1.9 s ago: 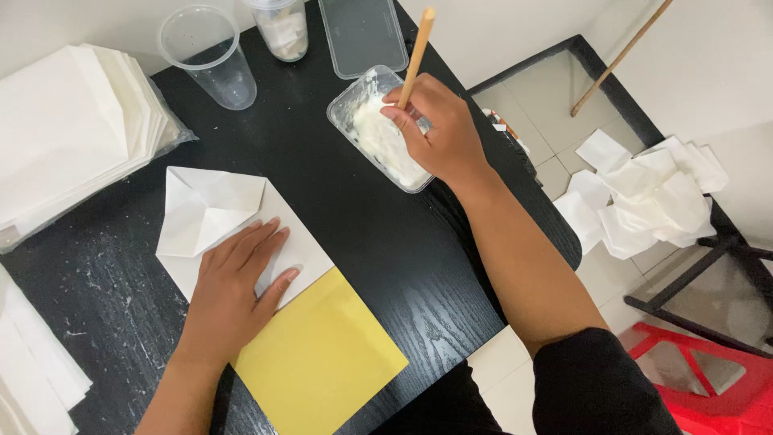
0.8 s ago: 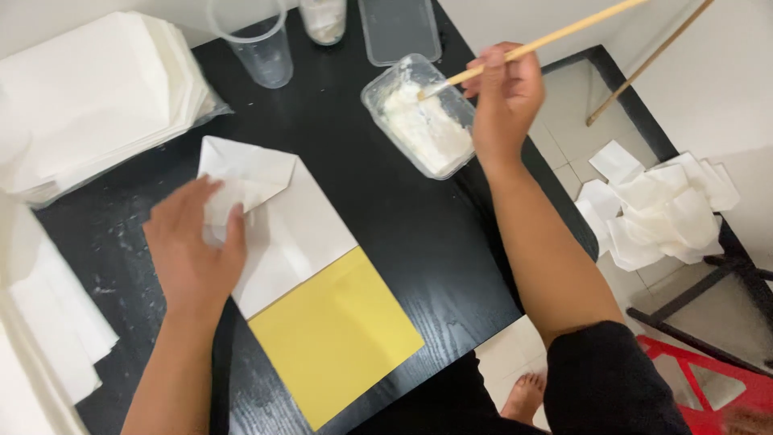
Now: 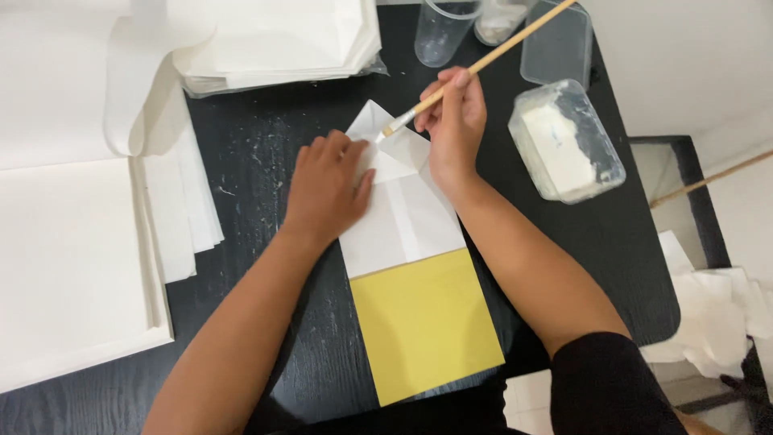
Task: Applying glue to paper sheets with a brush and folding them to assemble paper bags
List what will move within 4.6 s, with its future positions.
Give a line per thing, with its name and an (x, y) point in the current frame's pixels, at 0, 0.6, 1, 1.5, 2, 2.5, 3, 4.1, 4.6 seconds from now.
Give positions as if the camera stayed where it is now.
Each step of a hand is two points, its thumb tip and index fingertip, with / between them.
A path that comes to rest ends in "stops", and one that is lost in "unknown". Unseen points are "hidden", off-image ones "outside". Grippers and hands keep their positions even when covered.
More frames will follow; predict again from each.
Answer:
long wooden glue brush: (479, 65) (483, 63) (485, 65) (473, 83) (467, 78) (461, 79) (462, 77) stops
left hand: (370, 173)/(364, 146) (419, 208)/(405, 158) (420, 208)/(404, 158) (424, 213)/(404, 157) (419, 207)/(397, 156) (420, 209)/(398, 158) (420, 208)/(397, 156) (418, 208)/(396, 154) (425, 211)/(400, 157)
right hand: (464, 73)/(440, 82) (460, 77)/(438, 83) (455, 80)/(437, 84) (403, 109)/(417, 98) (409, 94)/(417, 87) (406, 98)/(415, 87) (404, 100)/(413, 87) (402, 100)/(410, 89) (409, 93)/(417, 91)

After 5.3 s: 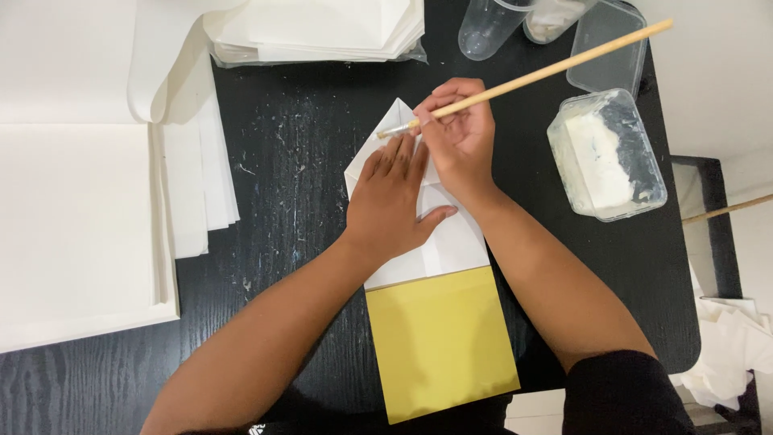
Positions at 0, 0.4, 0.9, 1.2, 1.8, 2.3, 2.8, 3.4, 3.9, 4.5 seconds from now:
long wooden glue brush: (519, 82) (506, 92) (505, 91) (522, 89) (504, 87) (523, 85) (532, 83) (517, 86) (523, 88) (540, 107)
left hand: (455, 209)/(423, 143) (456, 211)/(422, 146) (453, 208)/(421, 146) (452, 207)/(421, 146) (453, 207)/(421, 146) (451, 205)/(424, 142) (451, 207)/(425, 143) (450, 205)/(424, 144) (451, 205)/(423, 143) (439, 193)/(419, 140)
right hand: (422, 112)/(440, 98) (409, 123)/(423, 104) (409, 122)/(422, 101) (423, 109)/(437, 91) (412, 114)/(425, 95) (428, 97)/(439, 89) (433, 95)/(449, 87) (424, 98)/(431, 92) (429, 97)/(438, 89) (445, 93)/(459, 88)

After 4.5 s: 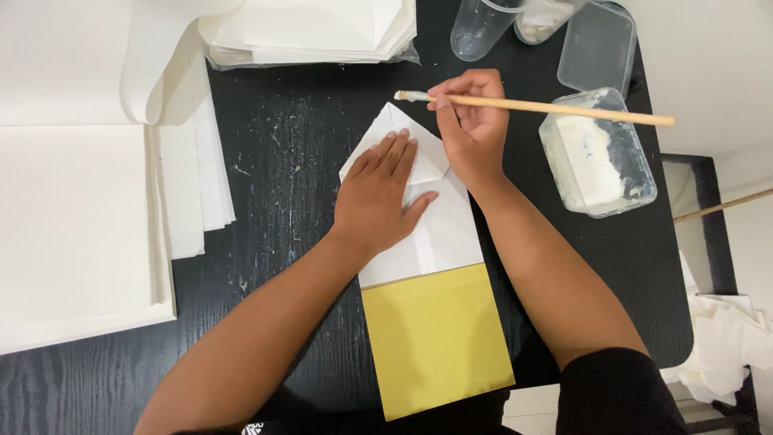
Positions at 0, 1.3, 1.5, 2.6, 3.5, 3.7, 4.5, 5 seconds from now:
long wooden glue brush: (531, 106) (524, 109) (540, 104) (542, 97) (500, 115) (497, 118) (511, 114) (504, 82)
right hand: (438, 94)/(452, 89) (432, 104)/(437, 93) (445, 100)/(449, 97) (446, 105)/(441, 97) (401, 126)/(405, 112) (407, 114)/(410, 105) (427, 100)/(432, 87) (428, 84)/(439, 91)

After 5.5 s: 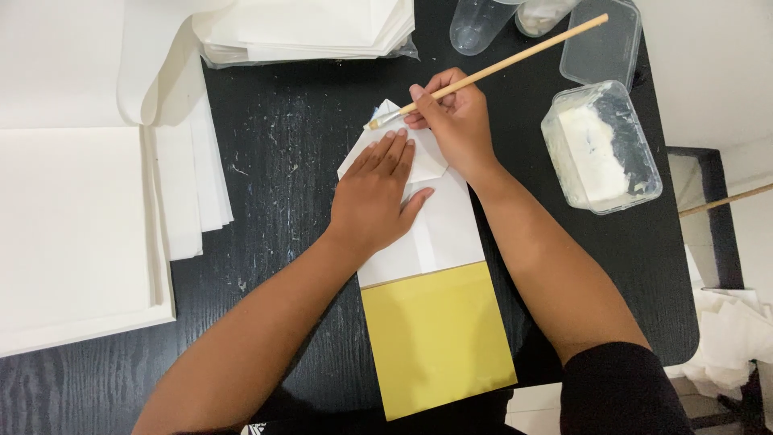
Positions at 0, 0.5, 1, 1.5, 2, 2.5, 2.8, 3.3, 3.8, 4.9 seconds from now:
long wooden glue brush: (488, 71) (525, 78) (537, 82) (558, 74) (541, 87) (497, 84) (518, 91) (524, 99) (585, 79) (623, 152)
left hand: (431, 189)/(412, 143) (430, 187)/(412, 140) (430, 186)/(412, 140) (431, 187)/(413, 141) (427, 184)/(412, 142) (428, 183)/(413, 141) (428, 186)/(413, 141) (429, 185)/(413, 141) (428, 185)/(413, 141) (432, 187)/(439, 156)
right hand: (412, 88)/(426, 93) (434, 79)/(442, 76) (438, 87)/(440, 87) (463, 96)/(458, 90) (447, 93)/(441, 89) (406, 101)/(407, 90) (431, 82)/(434, 73) (433, 92)/(431, 80) (478, 68)/(478, 60) (659, 125)/(626, 100)

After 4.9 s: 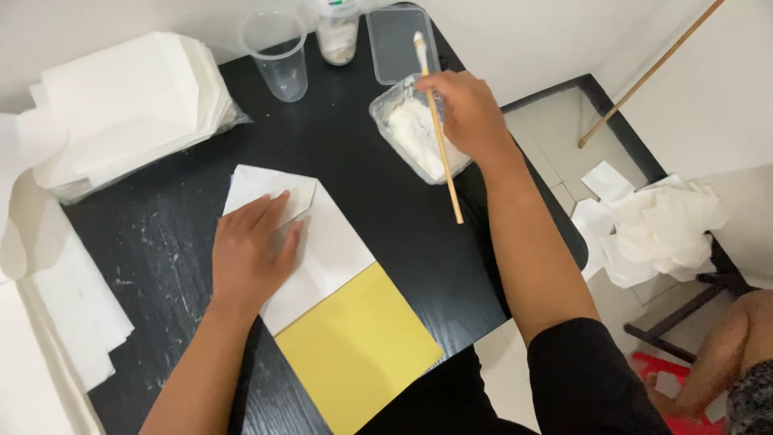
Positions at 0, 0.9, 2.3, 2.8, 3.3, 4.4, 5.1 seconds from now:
long wooden glue brush: (438, 128) (416, 135) stops
white and yellow paper bag: (320, 291) (320, 291) (314, 316) (313, 300) (316, 299) (316, 293) (301, 286)
left hand: (296, 224)/(288, 197) (293, 225)/(286, 197) (232, 220)/(193, 180) (221, 228)/(211, 180) (242, 217)/(205, 176) (239, 210)/(207, 180) (233, 208)/(192, 169)
right hand: (451, 97)/(416, 89) (352, 152)/(345, 127) (246, 236)/(266, 203) (266, 208)/(278, 186) (271, 191)/(276, 184) (270, 181)/(284, 173) (252, 192)/(259, 164)

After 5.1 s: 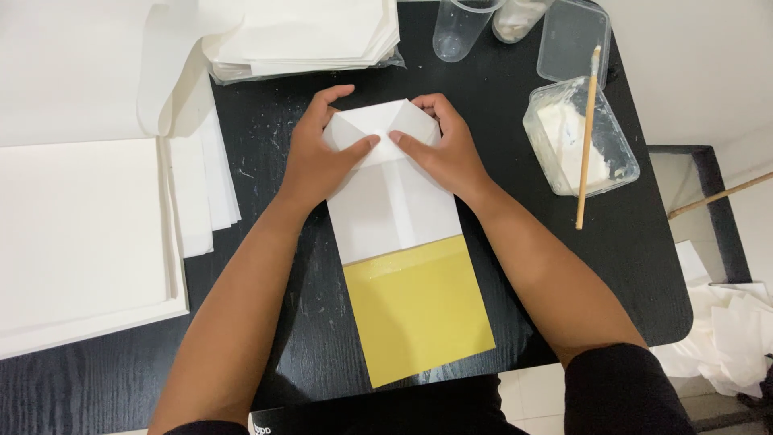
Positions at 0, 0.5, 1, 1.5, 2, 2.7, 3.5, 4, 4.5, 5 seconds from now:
left hand: (371, 141)/(352, 89) (374, 140)/(359, 92) (340, 109)/(354, 87) (387, 142)/(367, 87) (353, 110)/(361, 96) (369, 128)/(362, 88) (361, 119)/(361, 89) (364, 120)/(363, 94) (351, 112)/(340, 83) (368, 129)/(344, 81)
right hand: (393, 133)/(409, 109) (405, 116)/(408, 108) (414, 108)/(414, 111) (390, 127)/(421, 123) (411, 107)/(418, 120) (399, 116)/(414, 114) (394, 124)/(411, 112) (412, 106)/(413, 116) (381, 174)/(375, 119) (382, 167)/(382, 122)

